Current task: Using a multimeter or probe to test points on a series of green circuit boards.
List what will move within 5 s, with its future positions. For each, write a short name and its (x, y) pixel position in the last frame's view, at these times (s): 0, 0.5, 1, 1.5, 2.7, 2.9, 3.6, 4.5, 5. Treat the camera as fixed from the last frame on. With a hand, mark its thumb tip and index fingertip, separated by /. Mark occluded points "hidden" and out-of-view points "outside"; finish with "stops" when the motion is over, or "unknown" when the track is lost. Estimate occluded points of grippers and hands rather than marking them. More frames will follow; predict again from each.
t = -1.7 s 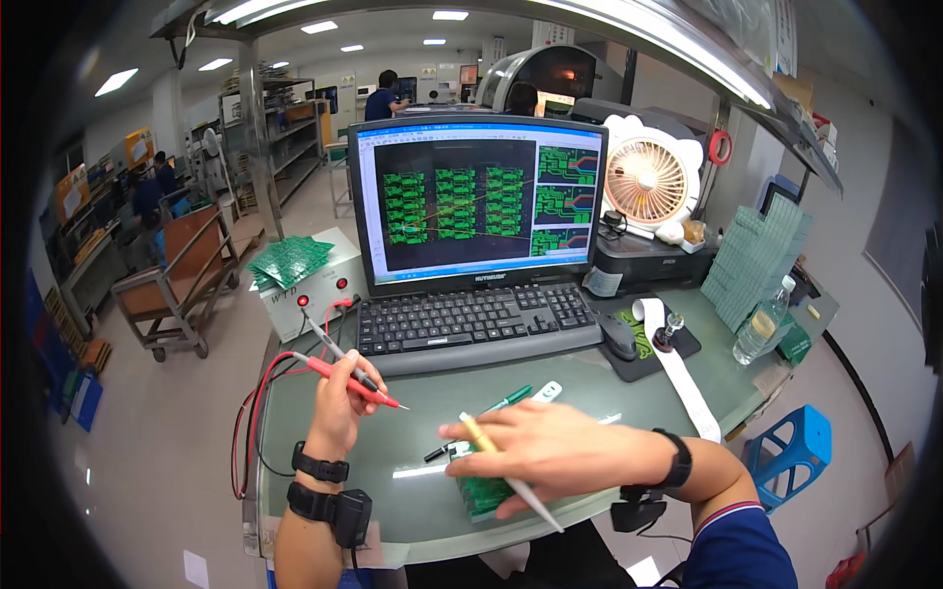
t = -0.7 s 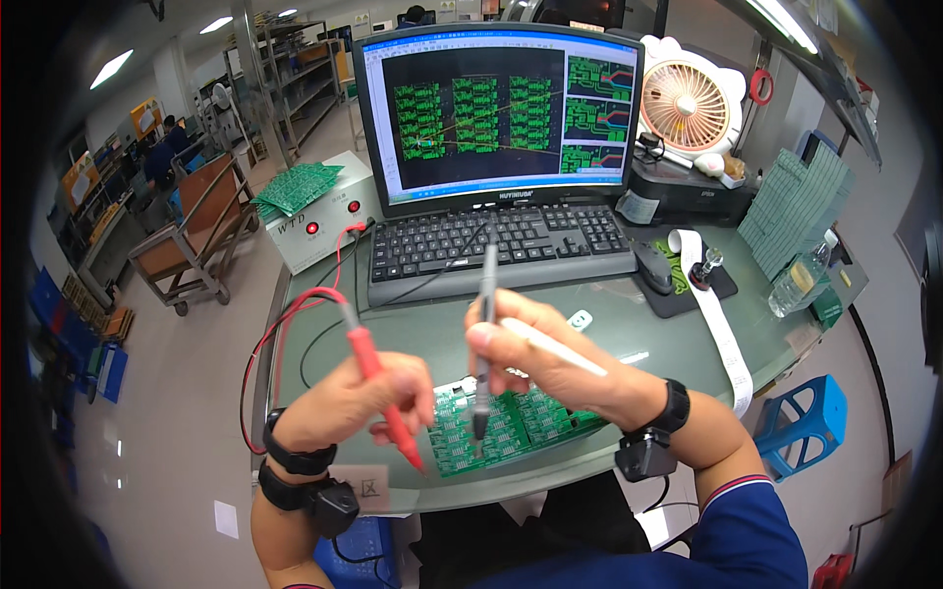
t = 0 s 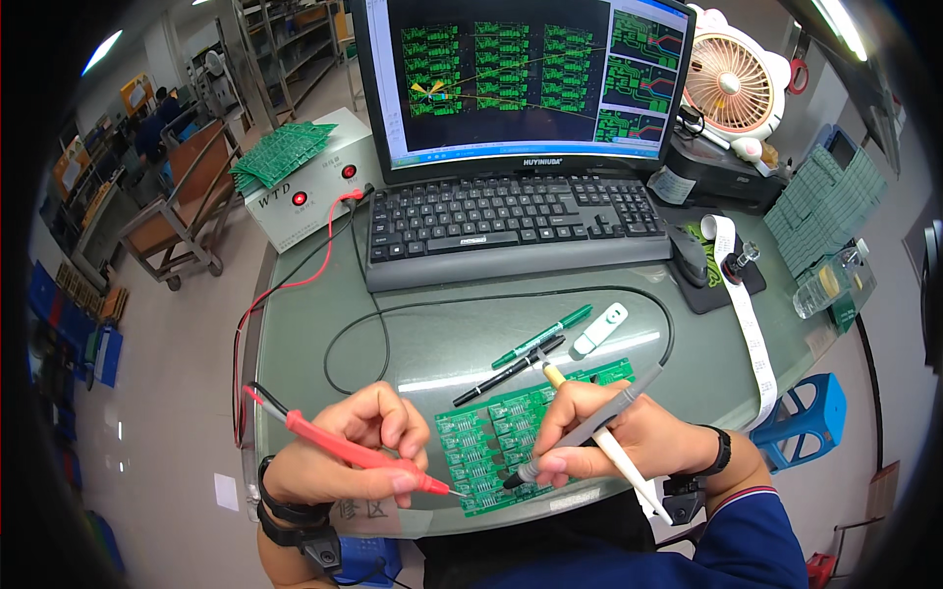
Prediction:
red test probe: (365, 456) (389, 465) (391, 463) (391, 465) (378, 403) (390, 403) (378, 394) (370, 376) hidden
grey test probe: (584, 430) (580, 429) (584, 432) (584, 436) (361, 345) (388, 346) (360, 336) (384, 339) hidden
white-handled craft knife: (604, 439) (600, 440) (597, 441) (596, 443) (631, 415) (704, 256) (662, 272) (801, 338) (853, 281)
green circuit board: (508, 446) (508, 446) (508, 446) (508, 446) (508, 446) (508, 446) (498, 385) (814, 324) (829, 341)
left hand: (414, 483)/(388, 439) (442, 490)/(410, 447) (445, 484)/(411, 445) (448, 486)/(411, 451) (419, 390)/(414, 412) (437, 393)/(440, 405) (421, 394)/(430, 400) (401, 392)/(380, 402) (371, 376)/(357, 399)
right hand: (546, 470)/(545, 456) (541, 470)/(544, 456) (541, 476)/(546, 458) (538, 480)/(545, 460) (575, 458)/(537, 456) (660, 260)/(630, 264) (629, 279)/(626, 265) (777, 336)/(797, 329) (841, 263)/(855, 264)

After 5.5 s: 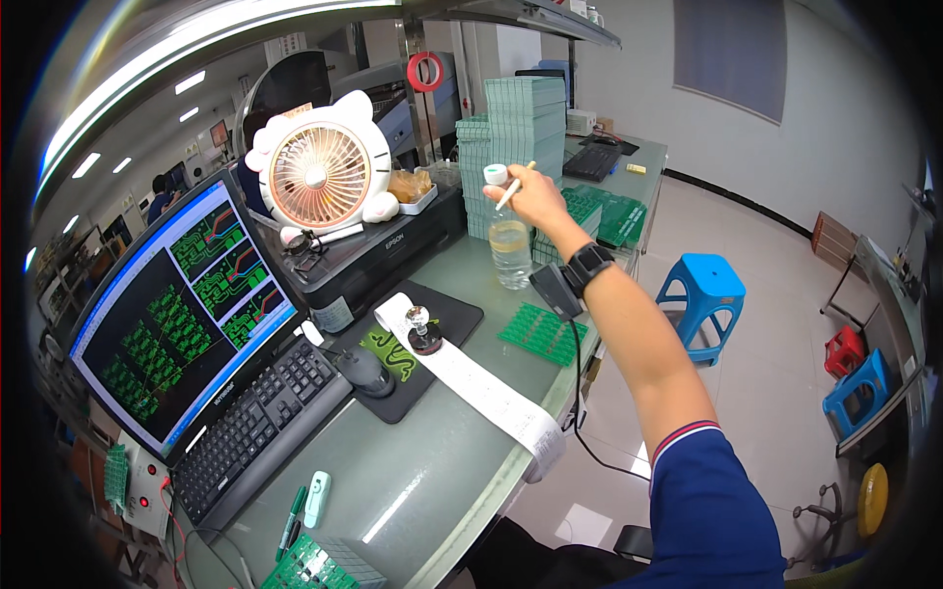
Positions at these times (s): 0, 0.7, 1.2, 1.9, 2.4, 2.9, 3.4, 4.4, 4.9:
white-handled craft knife: (514, 187) (533, 290) (537, 365) (527, 342) (453, 320) (403, 292) (515, 313) (326, 373) (317, 340)
clear plastic water bottle: (507, 231) (476, 229) stops
small magnifier loupe with black base: (421, 330) (421, 330) (421, 330) (421, 330) (437, 344) (396, 311) stops
long white paper strip: (479, 383) (479, 383) (479, 383) (479, 383) (479, 383) (462, 389) (456, 376) stops
left hand: outside (456, 557)/(440, 541) (524, 467)/(501, 425) (536, 478)/(509, 434) (539, 478)/(510, 435) (568, 505)/(532, 453) (554, 513)/(532, 478) (183, 545)/(191, 540) (186, 546)/(193, 541)
right hand: (487, 194)/(502, 183) (504, 280)/(480, 291) (505, 379)/(494, 381) (491, 357)/(494, 351) (432, 345)/(423, 326) (389, 308)/(384, 292) (483, 314)/(476, 285) (302, 366)/(308, 366) (306, 338)/(310, 337)

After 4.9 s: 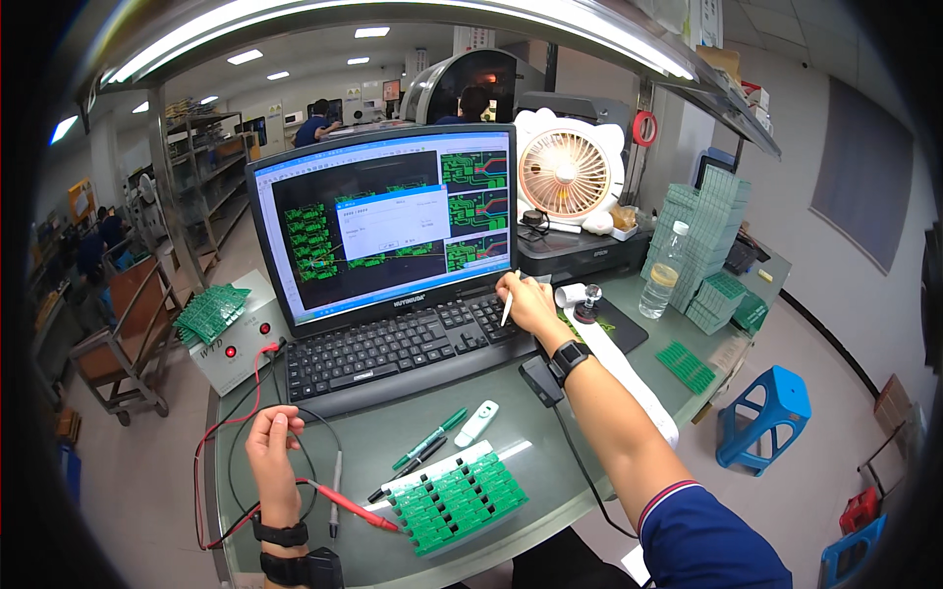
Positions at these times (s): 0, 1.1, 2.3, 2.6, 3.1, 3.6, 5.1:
red test probe: (357, 509) (330, 542) (250, 458) (260, 488) (296, 477) (286, 457) (307, 487)
grey test probe: (336, 492) (326, 484) (235, 439) (261, 453) (409, 445) (426, 450) (435, 466)
white-handled craft knife: (510, 299) (502, 322) (494, 443) (515, 472) (455, 431) (449, 459) (450, 468)
green circuit board: (455, 498) (455, 498) (414, 492) (438, 521) (434, 530) stops
left hand: (280, 413)/(293, 412) (326, 499)/(305, 498) (225, 418)/(264, 429) (266, 434)/(304, 475) (331, 472)/(342, 482) (305, 476)/(309, 483) (355, 515)/(334, 493)
right hand: (502, 293)/(503, 294) (485, 311)/(484, 312) (471, 519)/(460, 454) (505, 534)/(474, 483) (390, 453)/(408, 445) (404, 478)/(421, 472) (412, 499)/(423, 483)

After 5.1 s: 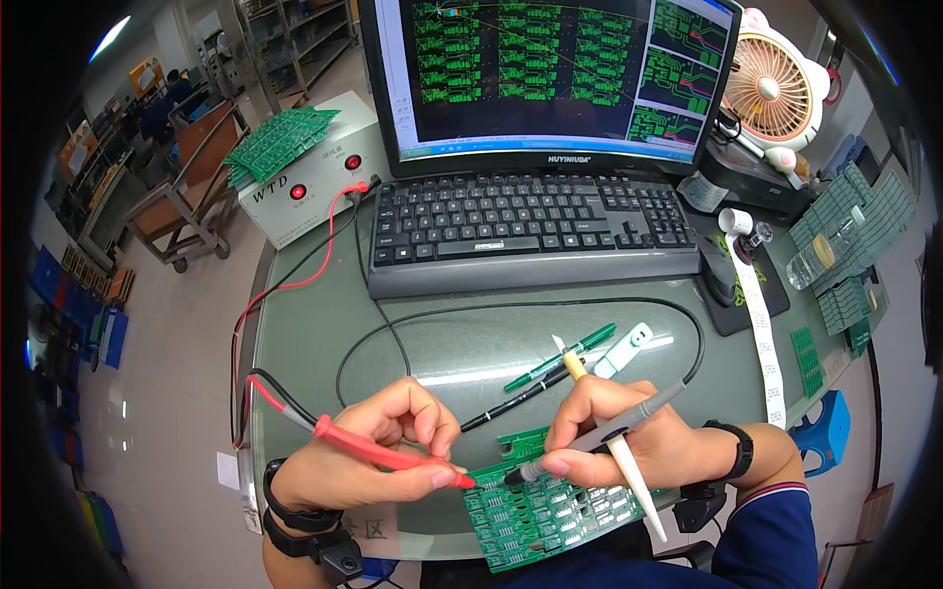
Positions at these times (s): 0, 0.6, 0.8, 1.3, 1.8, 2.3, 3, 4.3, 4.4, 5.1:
red test probe: (392, 455) (387, 454) (377, 471) (405, 437) (420, 449) (421, 449) (429, 457) (398, 413) (401, 420) (415, 430)
grey test probe: (597, 436) (599, 434) (592, 410) (413, 386) (434, 398) (435, 398) (444, 406) (453, 383) (456, 384) hidden
white-handled craft knife: (614, 440) (616, 440) (608, 426) (621, 460) (617, 464) (617, 465) (650, 412) (808, 367) (807, 367) (805, 382)
green circuit board: (551, 508) (551, 508) (551, 508) (551, 508) (551, 508) (551, 508) (565, 504) (802, 352) (801, 352) (808, 359)
left hand: (451, 480)/(425, 440) (447, 476)/(423, 431) (437, 495)/(452, 375) (461, 454)/(442, 461) (476, 472)/(457, 481) (476, 472)/(457, 481) (484, 479)/(467, 488) (413, 406)/(372, 408) (410, 402)/(366, 402) (750, 444)/(760, 397)
right hand: (547, 476)/(564, 448) (547, 474)/(563, 446) (531, 462)/(542, 424) (549, 494)/(526, 479) (545, 497)/(542, 478) (543, 497)/(541, 476) (564, 448)/(542, 411) (792, 364)/(811, 352) (790, 365)/(809, 353) (792, 376)/(781, 369)

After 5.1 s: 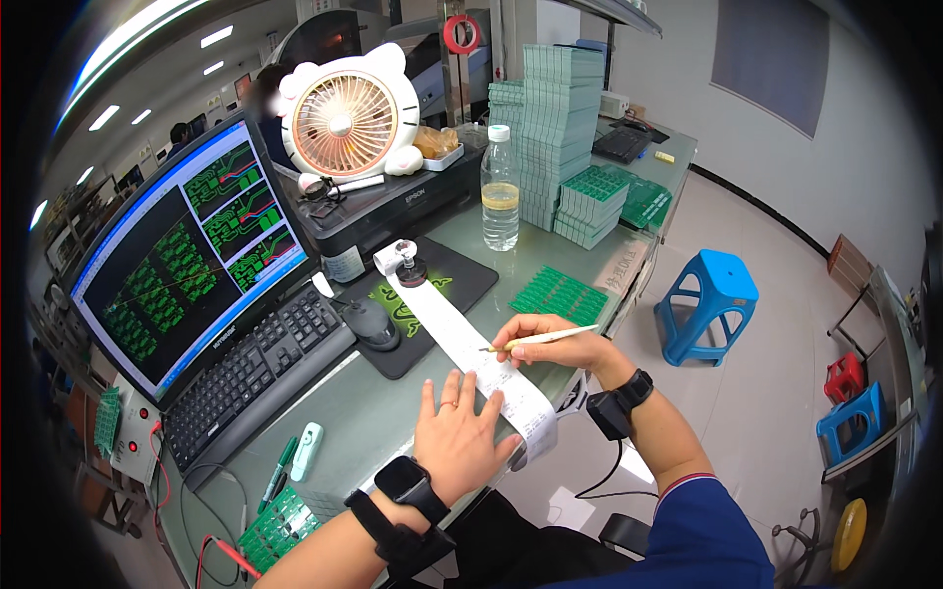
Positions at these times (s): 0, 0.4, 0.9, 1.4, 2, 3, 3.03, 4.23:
white-handled craft knife: (545, 337) (551, 346) (551, 338) (575, 393) (301, 372) (324, 361) (324, 360) (328, 324)
left hand: (515, 440)/(495, 392) (519, 446)/(498, 396) (518, 447)/(497, 396) (514, 486)/(495, 439) (169, 485)/(176, 494) (250, 526)/(245, 530) (252, 528)/(247, 530) (200, 498)/(197, 520)
right hand: (514, 349)/(503, 349) (512, 366)/(512, 361) (516, 349)/(522, 344) (518, 376)/(521, 365) (263, 371)/(265, 357) (292, 358)/(294, 350) (291, 357)/(294, 349) (307, 314)/(312, 316)

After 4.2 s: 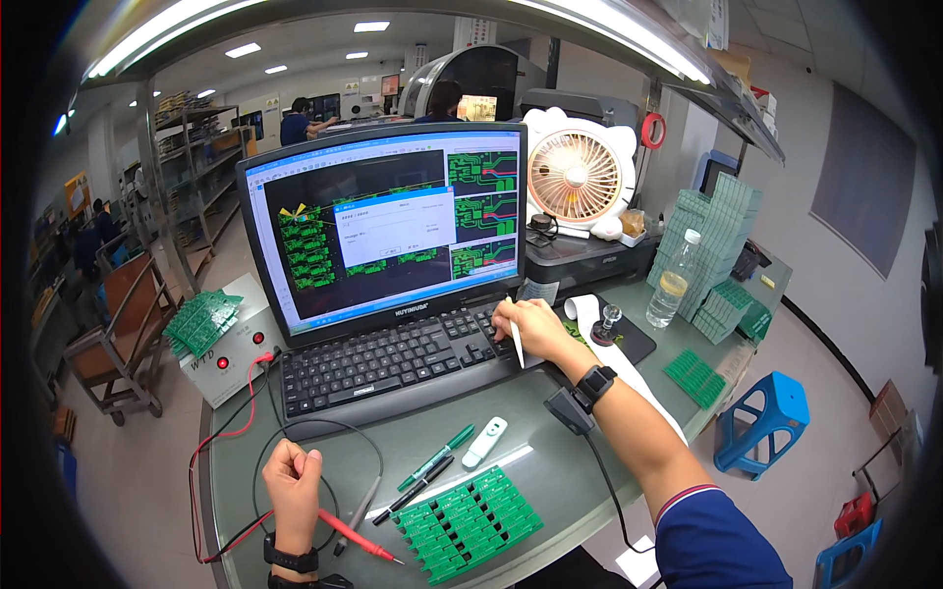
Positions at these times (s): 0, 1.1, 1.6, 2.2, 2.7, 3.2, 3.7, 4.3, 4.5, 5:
red test probe: (355, 536) (355, 536) (330, 545) (335, 519) (247, 497) (339, 519) (344, 535) (324, 543) (321, 533) (316, 545)
grey test probe: (358, 514) (358, 514) (358, 514) (353, 513) (235, 472) (323, 485) (293, 494) (474, 491) (504, 512) (492, 534)
white-handled craft knife: (516, 337) (527, 325) (490, 366) (410, 395) (505, 469) (494, 509) (393, 501) (496, 487) (510, 514) (484, 529)
green circuit board: (467, 523) (467, 523) (467, 523) (467, 523) (467, 523) (438, 530) (409, 543) (395, 534) (400, 534) (400, 527)
left hand: (315, 451)/(299, 473) (332, 464)/(324, 485) (333, 524)/(315, 533) (352, 534)/(324, 526) (223, 449)/(238, 458) (316, 474)/(387, 522) (354, 515)/(376, 518) (351, 537)/(368, 552) (350, 539)/(367, 547) (354, 551)/(352, 540)
right hand: (500, 322)/(501, 325) (529, 317)/(535, 320) (464, 356)/(461, 355) (396, 397)/(392, 389) (499, 517)/(464, 455) (495, 551)/(458, 491) (319, 527)/(325, 494) (453, 524)/(463, 516) (466, 561)/(473, 538) (442, 563)/(452, 545)

